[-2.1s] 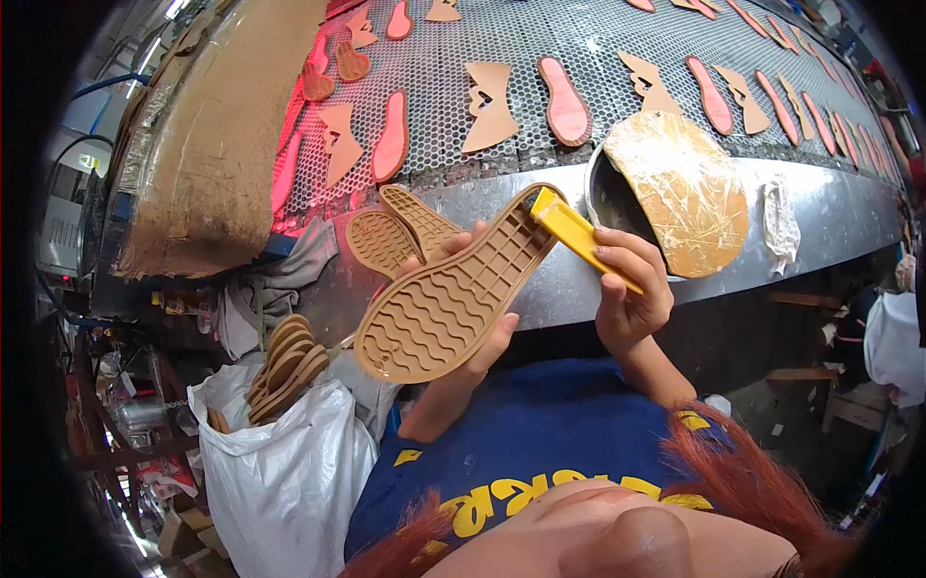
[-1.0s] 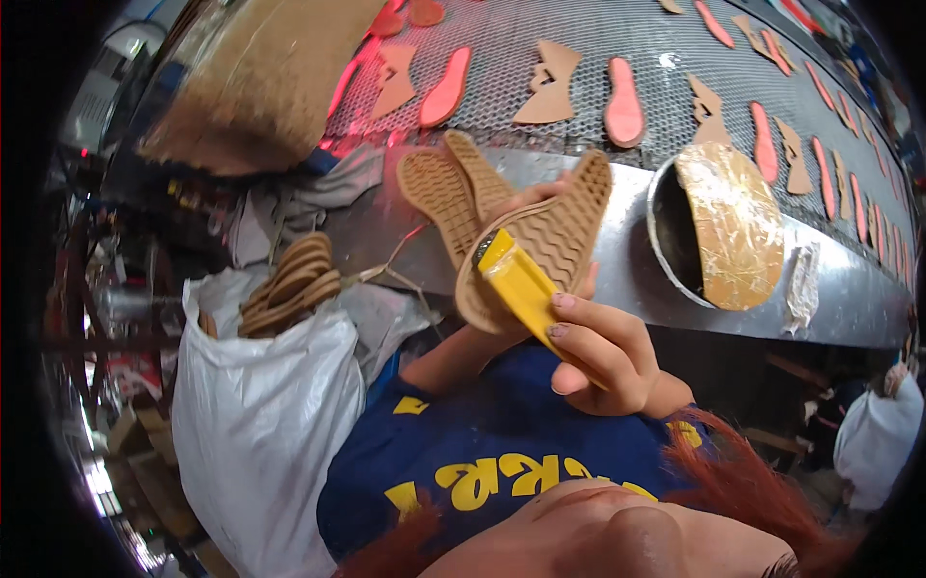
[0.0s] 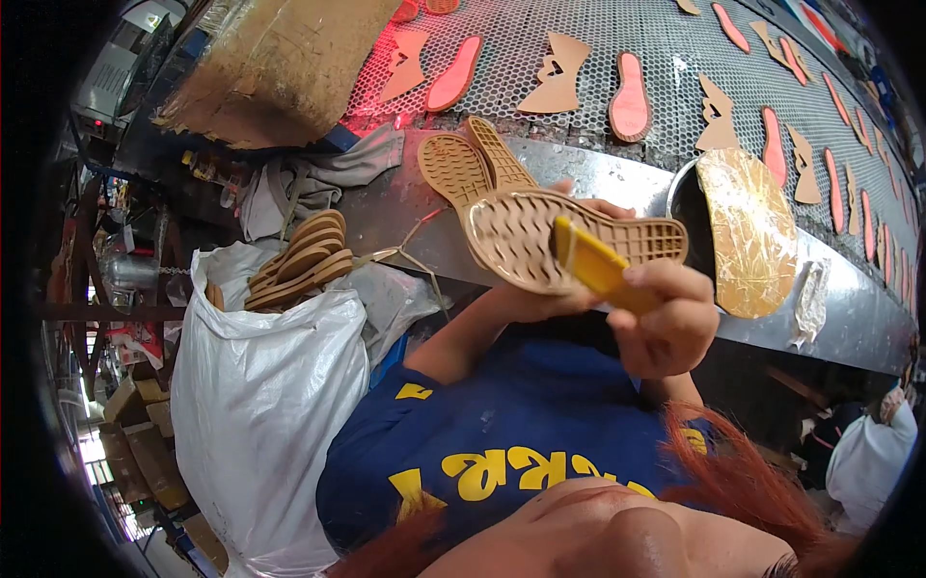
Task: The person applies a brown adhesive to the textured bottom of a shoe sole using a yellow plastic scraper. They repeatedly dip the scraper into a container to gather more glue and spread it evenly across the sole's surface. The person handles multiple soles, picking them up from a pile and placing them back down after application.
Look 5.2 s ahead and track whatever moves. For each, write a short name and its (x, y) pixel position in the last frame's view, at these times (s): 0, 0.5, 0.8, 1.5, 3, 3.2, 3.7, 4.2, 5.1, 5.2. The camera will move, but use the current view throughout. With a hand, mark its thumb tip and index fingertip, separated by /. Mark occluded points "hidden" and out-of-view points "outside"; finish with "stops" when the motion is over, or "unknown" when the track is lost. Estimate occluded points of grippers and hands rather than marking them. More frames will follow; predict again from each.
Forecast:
yellow plastic glue scraper: (600, 269) (587, 150) (528, 287) (540, 252) (703, 241) (711, 244) (766, 246) (688, 211) (611, 286) (613, 287)
brown rubber shoe sole: (567, 243) (541, 240) (529, 251) (520, 260) (492, 9) stops
brown rubber shoe sole: (499, 159) (499, 159) (499, 159) (499, 159) (582, 205) (578, 197) (602, 205) (616, 243) (593, 194) (594, 197)
left hand: (573, 276)/(595, 197) (478, 177)/(574, 177) (485, 181)/(566, 188) (490, 186)/(551, 183) (546, 217)/(515, 189) (571, 195)/(544, 161) (583, 222)/(618, 232) (555, 237)/(624, 263) (524, 168)/(615, 188) (526, 167)/(616, 188)
right hand: (604, 321)/(643, 316) (613, 196)/(608, 170) (575, 277)/(559, 271) (578, 263)/(567, 261) (709, 245)/(708, 236) (727, 245)/(721, 236) (788, 304)/(779, 269) (680, 248)/(695, 225) (618, 329)/(625, 296) (623, 331)/(627, 298)

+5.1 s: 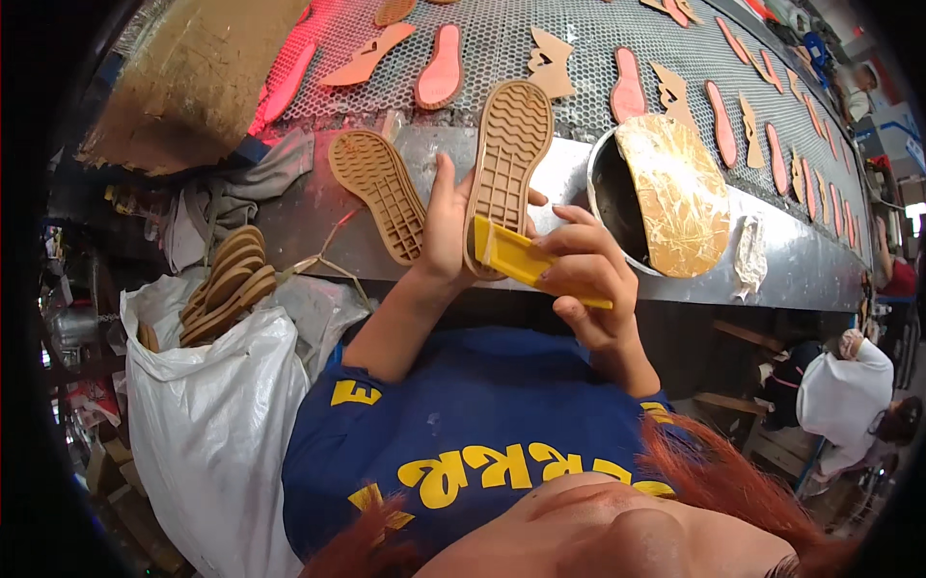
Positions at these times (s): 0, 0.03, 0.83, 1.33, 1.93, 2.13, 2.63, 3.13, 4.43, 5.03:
yellow plastic glue scraper: (532, 263) (535, 264) (571, 267) (658, 194) (643, 214) (610, 225) (548, 236) (503, 245) (499, 256) (587, 215)
brown rubber shoe sole: (505, 173) (506, 176) (542, 221) (530, 182) (463, 215) (454, 219) (464, 231) (474, 229) (502, 241) (477, 228)
left hand: (432, 155)/(528, 165) (434, 154)/(529, 165) (480, 163)/(567, 194) (504, 193)/(532, 165) (501, 259)/(419, 155) (499, 266)/(398, 159) (518, 280)/(418, 168) (501, 268)/(449, 166) (522, 320)/(507, 180) (413, 259)/(470, 152)
right hand: (546, 306)/(549, 272) (552, 308)/(552, 273) (622, 246)/(607, 245) (681, 203)/(674, 193) (672, 224)/(665, 214) (634, 246)/(635, 234) (551, 272)/(573, 248) (501, 308)/(527, 269) (523, 332)/(539, 291) (636, 250)/(621, 231)

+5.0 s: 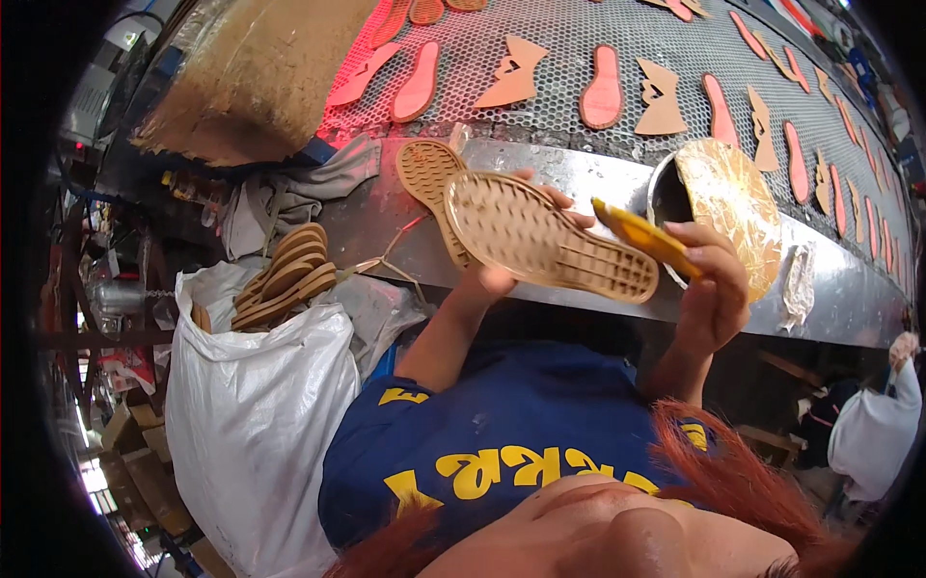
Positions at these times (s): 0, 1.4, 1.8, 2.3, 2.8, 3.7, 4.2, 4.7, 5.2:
yellow plastic glue scraper: (647, 238) (575, 185) (731, 257) (734, 230) (688, 236) (725, 230) (679, 208) (648, 229) (606, 270)
brown rubber shoe sole: (543, 243) (541, 269) (557, 37) outside stops
brown rubber shoe sole: (431, 185) (431, 185) (431, 185) (431, 185) (459, 182) (608, 238) (622, 258) (616, 255) (597, 226)
left hand: (482, 268)/(538, 169) (492, 152)/(578, 186) (453, 14)/(515, 2) (502, 224)/(445, 174) (432, 244)/(388, 192) (546, 274)/(590, 247) (557, 290)/(601, 261) (541, 277)/(596, 254) (523, 223)/(590, 221)
right hand: (690, 274)/(677, 256) (609, 206)/(598, 197) (792, 318)/(768, 303) (759, 243)/(754, 233) (694, 245)/(694, 236) (764, 290)/(753, 254) (695, 273)/(698, 242) (668, 282)/(672, 257) (614, 314)/(625, 294)

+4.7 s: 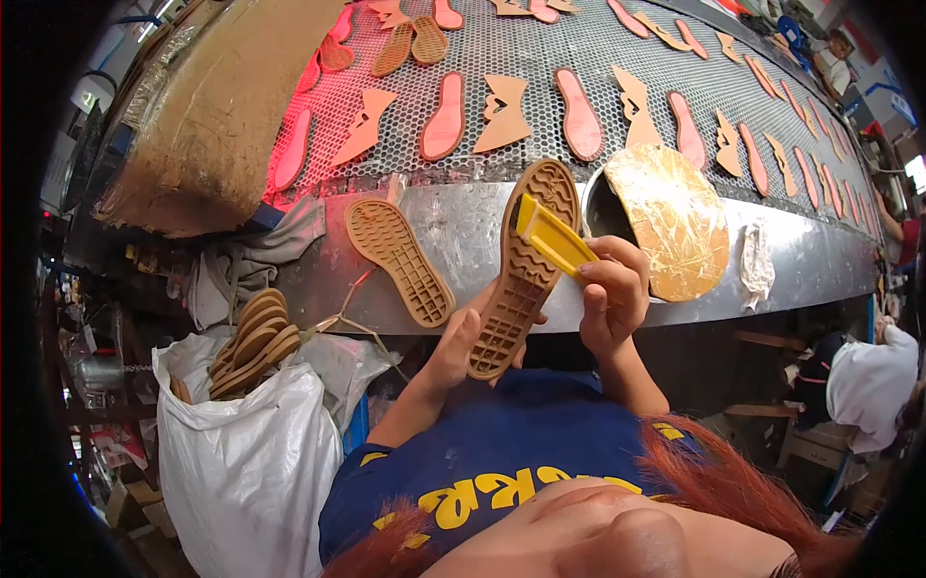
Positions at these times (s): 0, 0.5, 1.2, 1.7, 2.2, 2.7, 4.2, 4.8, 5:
yellow plastic glue scraper: (558, 241) (529, 288) (535, 319) (541, 313) (548, 308) (637, 226) (561, 267) (486, 291) (447, 330)
brown rubber shoe sole: (525, 272) (503, 255) (508, 247) (522, 268) (535, 283) (513, 243) (457, 336) (436, 341) (432, 328)
left hand: (467, 306)/(525, 276) (446, 261)/(513, 247) (448, 231)/(528, 226) (452, 228)/(534, 235) (462, 233)/(557, 254) (464, 238)/(525, 227) (534, 321)/(502, 250) (521, 294)/(461, 240) (524, 289)/(460, 234)
right hand: (587, 285)/(588, 262) (545, 326)/(553, 306) (576, 353)/(575, 330) (610, 293)/(595, 296) (614, 271)/(600, 281) (669, 237)/(660, 228) (582, 318)/(584, 292) (494, 368)/(511, 326) (475, 412)/(482, 361)

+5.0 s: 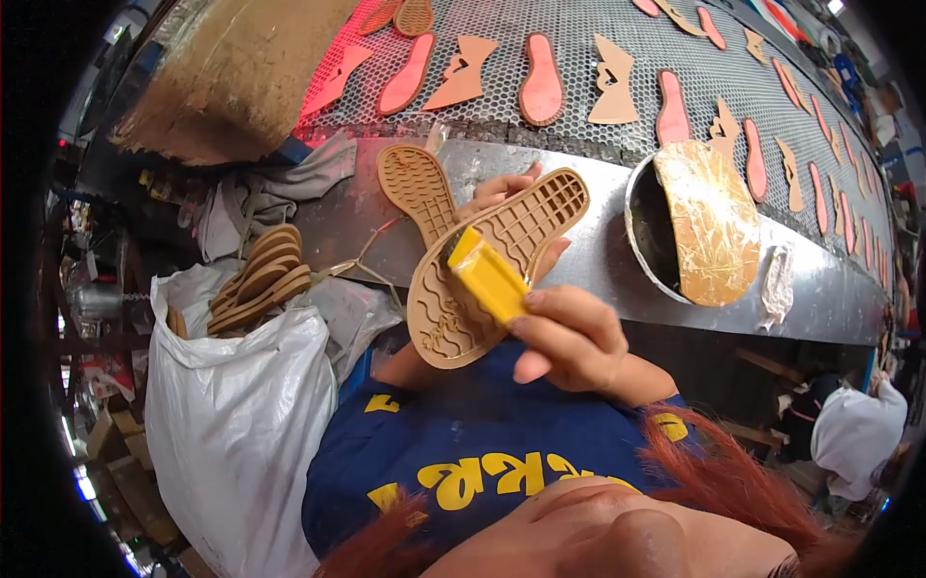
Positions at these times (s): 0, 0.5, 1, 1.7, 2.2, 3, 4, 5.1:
yellow plastic glue scraper: (492, 280) (495, 306) (507, 329) (557, 254) (495, 287) (590, 259) (630, 210) (789, 301)
brown rubber shoe sole: (489, 267) (522, 276) (540, 282) (505, 260) (522, 263) (517, 255) (549, 274) (515, 252)
left hand: (568, 256)/(516, 190) (592, 278)/(572, 213) (540, 261)/(589, 242) (571, 321)/(584, 257) (550, 259)/(593, 256) (553, 298)/(575, 249) (520, 234)/(591, 269) (470, 229)/(550, 237)
right hand: (506, 368)/(522, 316) (508, 423)/(517, 356) (553, 444)/(541, 373) (577, 312)/(605, 292) (515, 344)/(540, 322) (625, 297)/(634, 280) (632, 232)/(634, 217) (807, 291)/(795, 285)

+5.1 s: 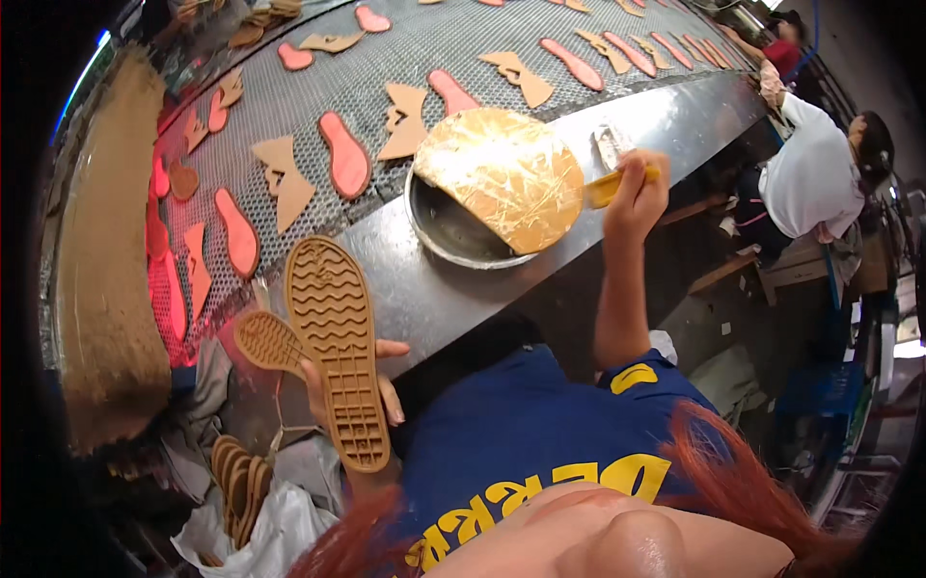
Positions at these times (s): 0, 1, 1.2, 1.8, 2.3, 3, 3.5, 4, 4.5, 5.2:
yellow plastic glue scraper: (616, 182) (631, 185) (635, 186) (598, 218) (561, 249) (527, 282) (512, 293) (451, 244) (524, 219) (499, 199)
brown rubber shoe sole: (340, 350) (360, 329) (382, 330) (423, 342) (432, 340) (390, 325) (358, 322) (325, 309) (223, 145) (233, 144)
brown rubber shoe sole: (271, 344) (271, 344) (271, 344) (271, 344) (271, 344) (271, 344) (271, 344) (271, 344) (271, 344) (290, 348)
white cloth rag: (609, 146) (637, 172) (593, 205) (495, 207) (504, 211) (479, 246) (453, 277) (399, 294) stops
left hand: (297, 360)/(358, 316) (319, 344)/(384, 305) (336, 343)/(411, 311) (375, 341)/(458, 333) (389, 337)/(465, 323) (355, 326)/(424, 297) (316, 312)/(383, 283) (281, 303)/(315, 261) (317, 245)/(259, 230) (315, 355)/(248, 354)
right hand: (626, 159)/(612, 163) (648, 148)/(652, 161) (598, 175)/(602, 172) (502, 231)/(502, 222) (518, 238)/(512, 229) (484, 269)/(474, 255) (463, 275)/(457, 266) (418, 253)/(421, 226) (498, 193)/(492, 191) (502, 198)/(502, 190)

